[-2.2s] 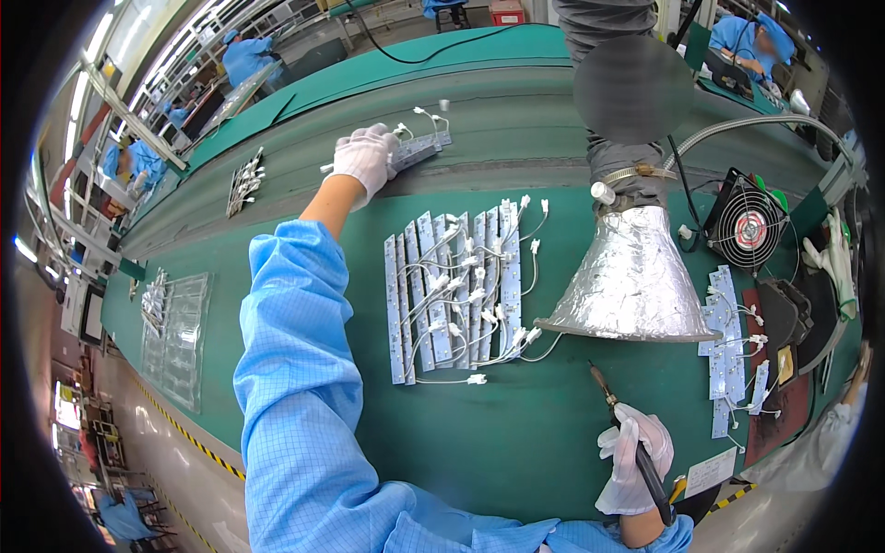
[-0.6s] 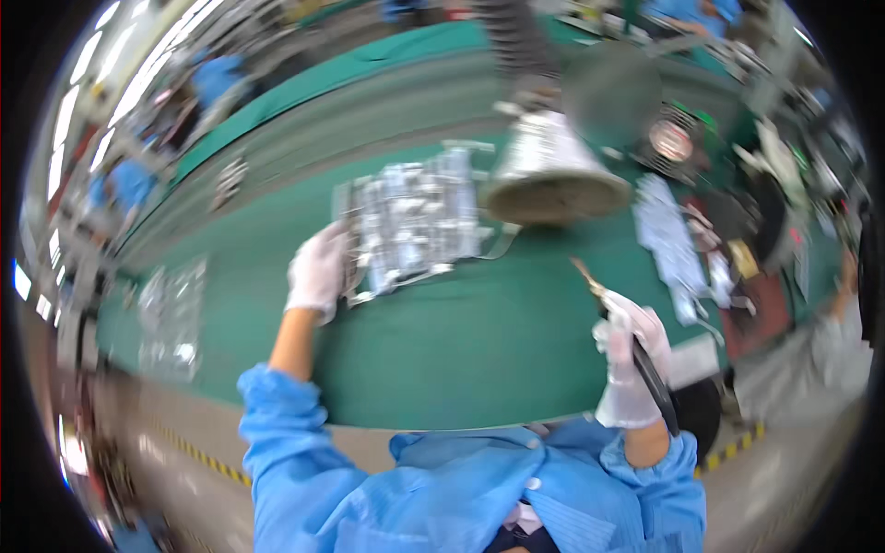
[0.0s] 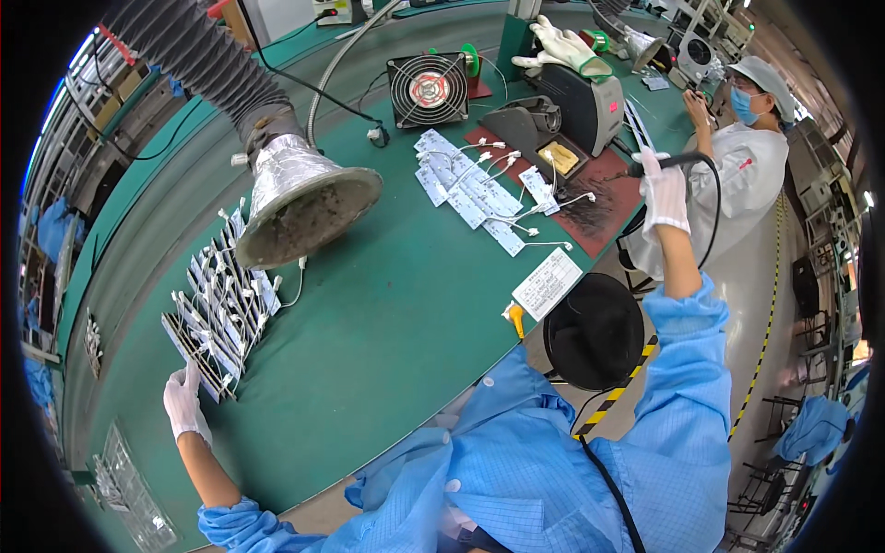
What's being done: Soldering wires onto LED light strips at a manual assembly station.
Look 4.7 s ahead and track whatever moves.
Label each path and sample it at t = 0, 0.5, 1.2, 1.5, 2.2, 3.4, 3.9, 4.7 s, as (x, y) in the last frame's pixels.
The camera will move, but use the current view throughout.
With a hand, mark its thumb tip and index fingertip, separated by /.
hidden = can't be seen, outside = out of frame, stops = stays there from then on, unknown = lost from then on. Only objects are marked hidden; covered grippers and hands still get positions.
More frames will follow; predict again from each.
black-handled soldering iron: (650, 167) (645, 144) (660, 166) (653, 165) (417, 310) (394, 345) (403, 341) (396, 347)
LED strip with white wires: (188, 359) (189, 363) (115, 367) (217, 411) (331, 337) stops
left hand: (192, 361)/(187, 371) (193, 375)/(192, 378) (133, 405)/(128, 385) (202, 455)/(191, 396) (335, 356)/(329, 338) (338, 356)/(335, 347) (335, 358)/(333, 347) (331, 355)/(324, 341)
right hand: (644, 170)/(640, 146) (635, 153)/(631, 145) (646, 156)/(651, 167) (647, 161)/(648, 163) (420, 309)/(399, 286) (403, 338)/(387, 323) (413, 337)/(396, 319) (405, 345)/(387, 327)

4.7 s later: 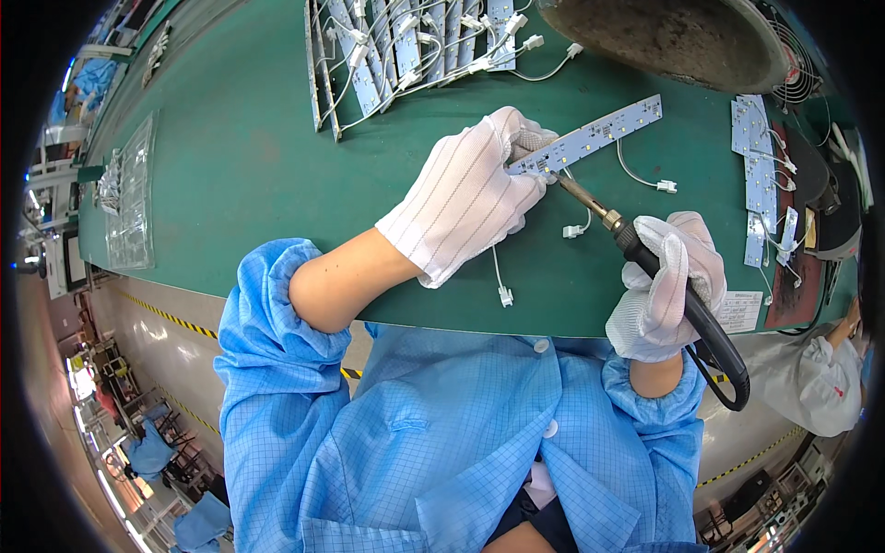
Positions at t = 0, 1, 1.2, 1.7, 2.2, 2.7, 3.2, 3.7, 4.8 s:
black-handled soldering iron: (647, 257) (660, 263) (656, 259) (650, 257) (660, 260) (653, 262) (649, 260) (689, 250) (661, 251)
LED strip with white wires: (550, 158) (538, 174) (535, 174) (533, 175) (530, 173) (529, 172) (527, 171) (494, 214) (485, 224)
left hand: (536, 180)/(534, 155) (551, 193)/(542, 175) (553, 192)/(543, 172) (553, 188)/(539, 167) (555, 188)/(533, 161) (549, 185)/(530, 157) (549, 184)/(527, 156) (574, 175)/(542, 126) (565, 179)/(549, 152)
right hand: (660, 266)/(658, 227) (669, 267)/(680, 234) (672, 277)/(673, 238) (665, 260)/(661, 245) (684, 275)/(682, 232) (666, 273)/(666, 235) (661, 272)/(662, 233) (701, 258)/(709, 228) (683, 264)/(677, 227)

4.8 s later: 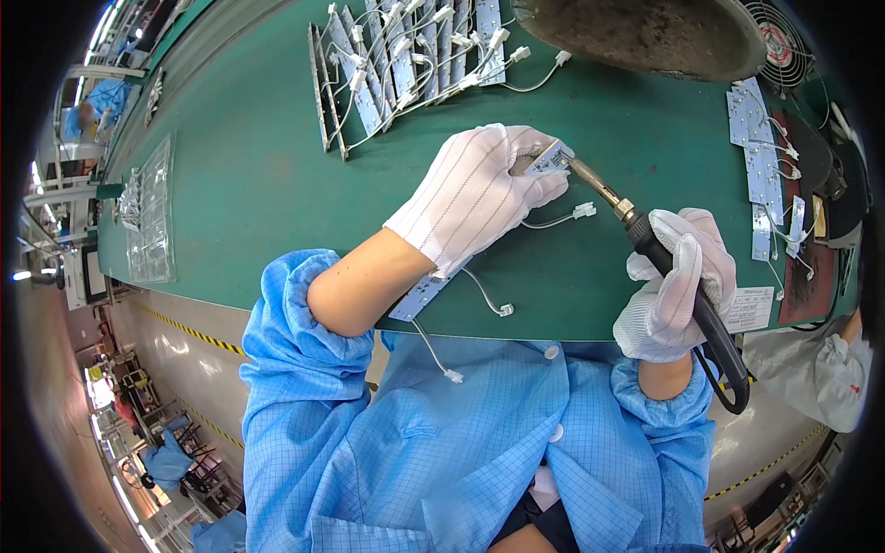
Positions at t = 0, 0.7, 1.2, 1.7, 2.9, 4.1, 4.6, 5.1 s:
black-handled soldering iron: (655, 249) (658, 253) (654, 251) (682, 246) (685, 229) (660, 262) (642, 260) (642, 260)
LED strip with white wires: (484, 232) (481, 229) (480, 230) (482, 225) (220, 163) stops
LED strip with white wires: (317, 87) (317, 87) (317, 87) (317, 87) (318, 69) (536, 179) stops
left hand: (560, 185)/(544, 160) (555, 183)/(540, 153) (555, 182)/(541, 151) (520, 205)/(489, 110) (346, 92)/(341, 94) (540, 198)/(530, 173) (543, 201)/(537, 176) (544, 198)/(537, 171)
right hand: (679, 261)/(671, 224) (665, 247)/(673, 229) (673, 262)/(667, 224) (694, 246)/(700, 222) (704, 218)/(688, 190) (658, 252)/(669, 222) (654, 251)/(652, 240) (655, 264)/(655, 225)

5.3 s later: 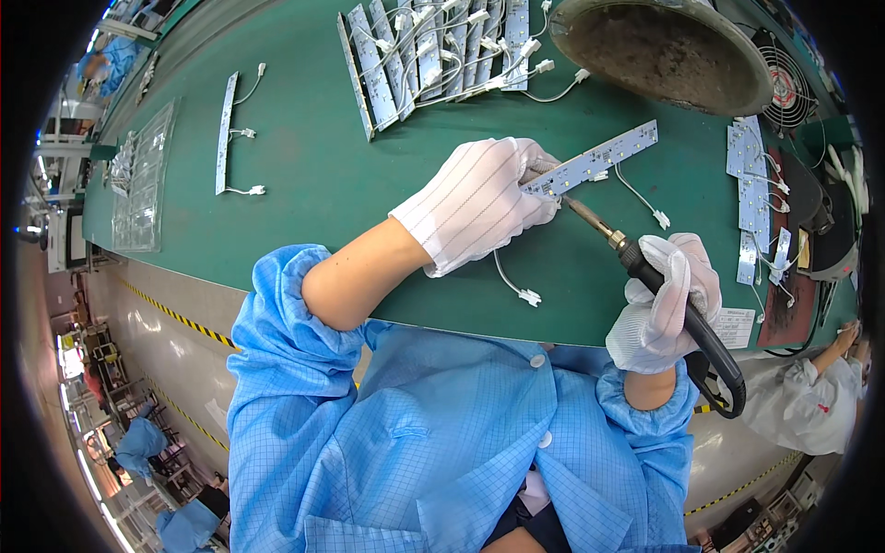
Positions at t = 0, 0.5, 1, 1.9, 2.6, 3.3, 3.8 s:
black-handled soldering iron: (649, 275) (639, 276) (672, 271) (646, 271) (658, 274) (648, 274) (677, 267)
LED strip with white wires: (550, 184) (550, 185) (526, 218) (536, 199) (535, 198) (534, 198) (494, 225)
left hand: (545, 205)/(537, 184) (550, 205)/(544, 177) (518, 250)/(489, 191) (561, 215)/(540, 199) (564, 209)/(543, 192) (565, 211)/(542, 190) (545, 192)/(494, 154)
right hand: (661, 275)/(665, 245) (654, 282)/(653, 249) (682, 270)/(689, 241) (652, 282)/(658, 249) (670, 290)/(680, 254) (665, 286)/(664, 248) (691, 274)/(704, 240)

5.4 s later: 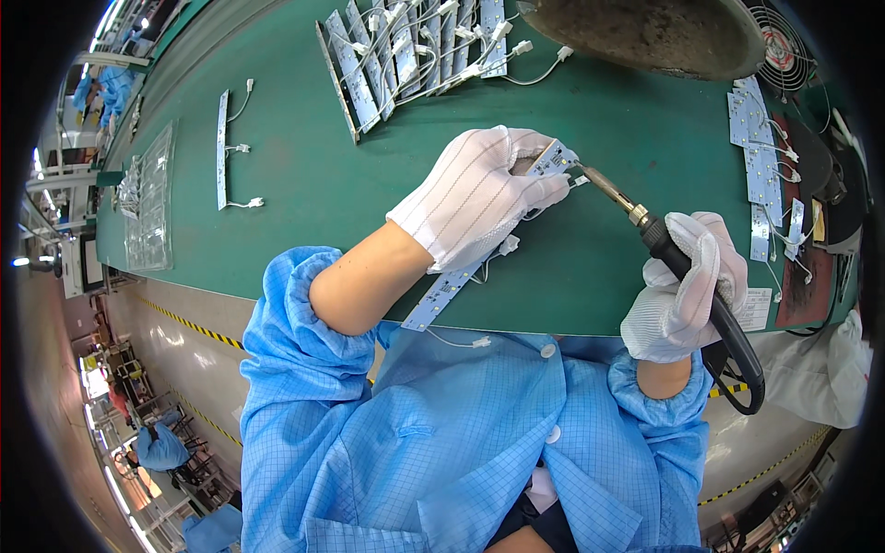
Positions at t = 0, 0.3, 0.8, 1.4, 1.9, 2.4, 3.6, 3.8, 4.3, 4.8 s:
black-handled soldering iron: (671, 253) (665, 253) (663, 254) (677, 239) (679, 232) (684, 227) (713, 238) (697, 242) (641, 263) (635, 262)
LED strip with white wires: (491, 235) (492, 235) (492, 235) (466, 225) (212, 149) (221, 154) stops
LED strip with white wires: (336, 82) (336, 82) (336, 82) (336, 82) (336, 82) (336, 82) (523, 207) (553, 164) (547, 177) (549, 180)
left hand: (563, 187)/(552, 164) (567, 193)/(557, 164) (565, 198)/(559, 166) (459, 243)/(452, 198) (215, 148)/(212, 140) (300, 79)/(278, 81) (498, 254)/(508, 210) (549, 191)/(544, 165) (539, 205)/(538, 169) (537, 208)/(540, 167)
right hand: (690, 255)/(698, 220) (686, 265)/(681, 222) (688, 264)/(683, 228) (687, 231)/(679, 206) (687, 225)/(711, 203) (704, 226)/(692, 195) (726, 218)/(693, 178) (715, 230)/(697, 200) (655, 268)/(652, 234) (659, 271)/(649, 236)

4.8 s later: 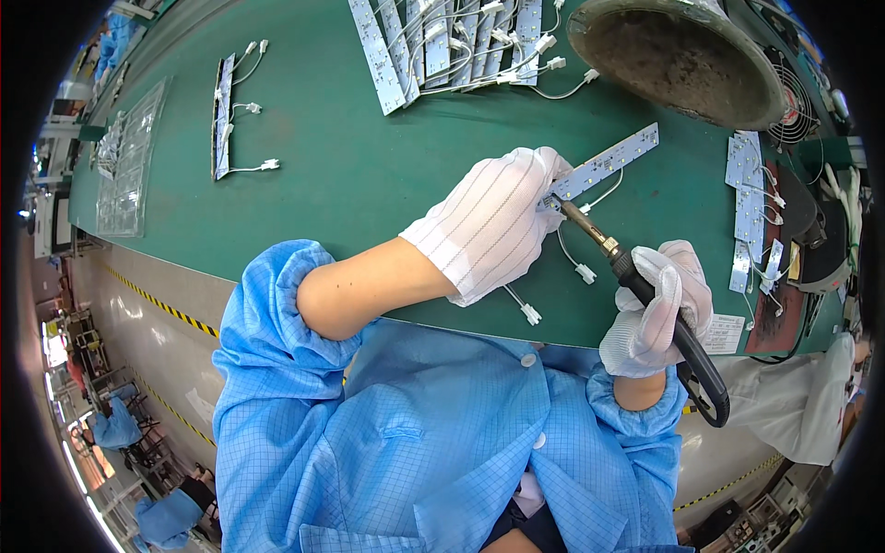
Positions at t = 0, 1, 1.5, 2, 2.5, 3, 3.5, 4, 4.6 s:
black-handled soldering iron: (637, 282) (636, 288) (671, 280) (659, 282) (652, 280) (663, 282) (653, 281) (675, 279) (675, 277)
LED strip with white wires: (560, 194) (554, 193) (533, 211) (538, 201) (538, 203) (537, 202) (536, 201) (522, 201) (492, 247)
left hand: (542, 219)/(551, 179) (544, 217)/(545, 177) (516, 249)/(490, 168) (569, 209)/(540, 190) (568, 212)/(546, 194) (567, 206)/(543, 191) (569, 212)/(537, 190) (563, 217)/(505, 177) (578, 213)/(558, 185)
right hand: (659, 292)/(653, 259) (655, 291)/(656, 267) (673, 270)/(702, 254) (675, 296)/(678, 259) (664, 297)/(667, 265) (656, 294)/(689, 264) (673, 294)/(670, 265) (693, 281)/(702, 259) (671, 271)/(711, 258)

